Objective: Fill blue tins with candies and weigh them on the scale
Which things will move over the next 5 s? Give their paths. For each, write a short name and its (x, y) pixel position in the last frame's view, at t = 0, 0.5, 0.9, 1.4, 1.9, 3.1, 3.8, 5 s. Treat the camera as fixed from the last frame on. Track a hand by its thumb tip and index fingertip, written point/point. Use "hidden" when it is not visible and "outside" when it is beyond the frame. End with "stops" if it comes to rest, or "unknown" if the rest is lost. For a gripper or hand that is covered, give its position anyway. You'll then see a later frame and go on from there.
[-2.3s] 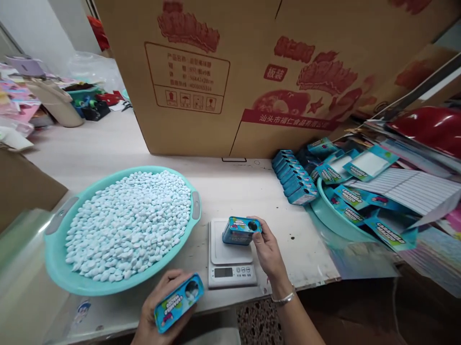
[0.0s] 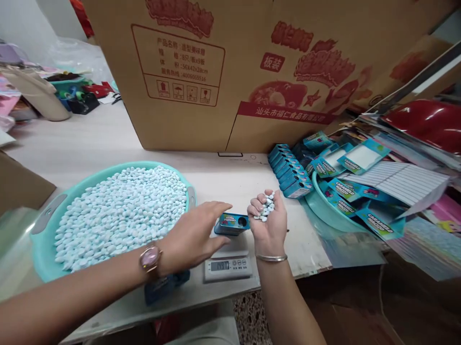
blue candy tin: (232, 224) (242, 220) (240, 220) (240, 222) (240, 221) (248, 225) hidden (277, 226)
handful of pale blue candies: (266, 207) (263, 207) (265, 203) (268, 203) (282, 204) (292, 216) (284, 230) (273, 228)
left hand: (227, 238)/(232, 208) (243, 227)/(250, 215) (243, 227)/(248, 217) (246, 232)/(250, 216) (241, 236)/(248, 211) (252, 220)/(251, 222) (286, 211)/(287, 206) (266, 226)/(268, 223)
right hand: (276, 189)/(269, 195) (277, 189)/(264, 195) (277, 188)/(264, 196) (273, 186)/(267, 197) (288, 191)/(283, 199) (296, 204)/(294, 211) (288, 218)/(292, 219) (279, 215)/(277, 215)

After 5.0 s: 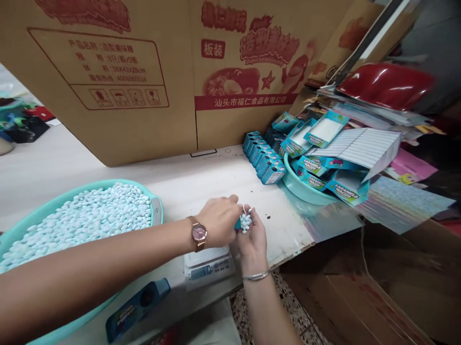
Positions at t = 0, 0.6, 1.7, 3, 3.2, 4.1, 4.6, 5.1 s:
blue candy tin: (238, 224) (240, 222) (195, 233) (203, 232) (203, 232) (212, 200) (201, 177) (201, 177)
handful of pale blue candies: (246, 222) (244, 225) (260, 231) (236, 228) (244, 230) (268, 235) (265, 233) (263, 250)
left hand: (230, 226)/(232, 222) (231, 226)/(231, 225) (201, 240)/(194, 190) (199, 248)/(200, 213) (197, 250)/(197, 213) (207, 201)/(204, 200) (207, 210)/(200, 172) (113, 329)/(147, 278)
right hand: (249, 208)/(247, 209) (244, 210)/(242, 210) (262, 215)/(261, 216) (221, 223)/(218, 219) (215, 226)/(213, 217) (267, 222)/(269, 222) (265, 222)/(268, 221) (263, 234)/(266, 234)

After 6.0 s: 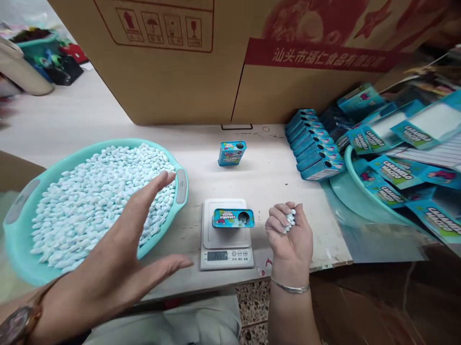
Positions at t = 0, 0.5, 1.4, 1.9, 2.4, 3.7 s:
blue candy tin: (233, 218) (233, 218) (234, 220) (235, 220) (231, 221) (221, 226)
handful of pale blue candies: (290, 220) (285, 210) (263, 210) (265, 209) (303, 212) (291, 241)
left hand: (185, 258)/(163, 181) (212, 255)/(205, 201) (243, 230)/(244, 212) (246, 233)/(243, 211) (240, 236)/(235, 201) (292, 245)/(294, 236)
right hand: (297, 206)/(295, 208) (299, 187)/(289, 198) (280, 183)/(263, 198) (278, 183)/(263, 201) (321, 186)/(305, 203) (297, 221)/(294, 227)

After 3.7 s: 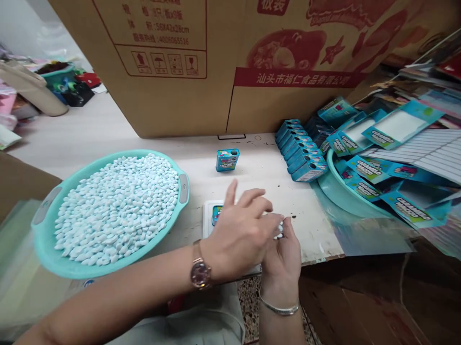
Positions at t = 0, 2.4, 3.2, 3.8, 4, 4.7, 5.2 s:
blue candy tin: hidden outside hidden (122, 262) (140, 265) (70, 284) outside
blue candy tin: hidden hidden hidden outside (25, 330) (41, 299) outside
left hand: (272, 224)/(275, 219) outside unknown

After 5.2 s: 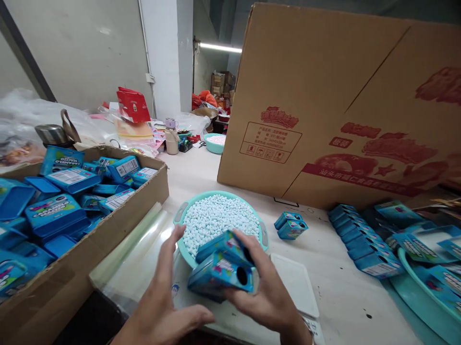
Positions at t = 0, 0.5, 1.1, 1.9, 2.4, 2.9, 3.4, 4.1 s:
blue candy tin: (225, 247) (221, 231) (211, 213) (222, 205) (214, 197) (214, 194) (218, 192) (219, 193)
blue candy tin: (220, 275) (217, 255) (208, 223) (218, 214) (211, 206) (211, 203) (215, 201) (216, 203)
left hand: (203, 308)/(182, 233) (213, 268)/(210, 220) (202, 224)/(214, 213) (218, 223)/(217, 198) (214, 215)/(210, 194) (217, 212)/(212, 191) (220, 211)/(217, 191) (222, 211)/(217, 191)
right hand: (226, 289)/(235, 233) (231, 263)/(241, 217) (234, 219)/(240, 207) (237, 190)/(234, 191) (223, 182)/(223, 186) (218, 177)/(217, 183) (220, 177)/(219, 182) (223, 174)/(222, 179)

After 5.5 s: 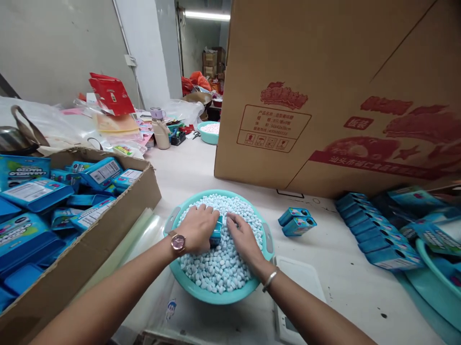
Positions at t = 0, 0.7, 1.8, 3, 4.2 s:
blue candy tin: (216, 222) (210, 205) (214, 207) (213, 206) (212, 210)
blue candy tin: (215, 234) (207, 217) (212, 217) (212, 218) (211, 226)
left hand: (204, 239)/(217, 224) (215, 229)/(206, 202) (211, 227)/(212, 202) (216, 230)/(212, 201) (224, 235)/(210, 201)
right hand: (227, 219)/(224, 215) (217, 190)/(216, 194) (225, 188)/(217, 192) (229, 182)/(211, 187) (229, 190)/(217, 193)

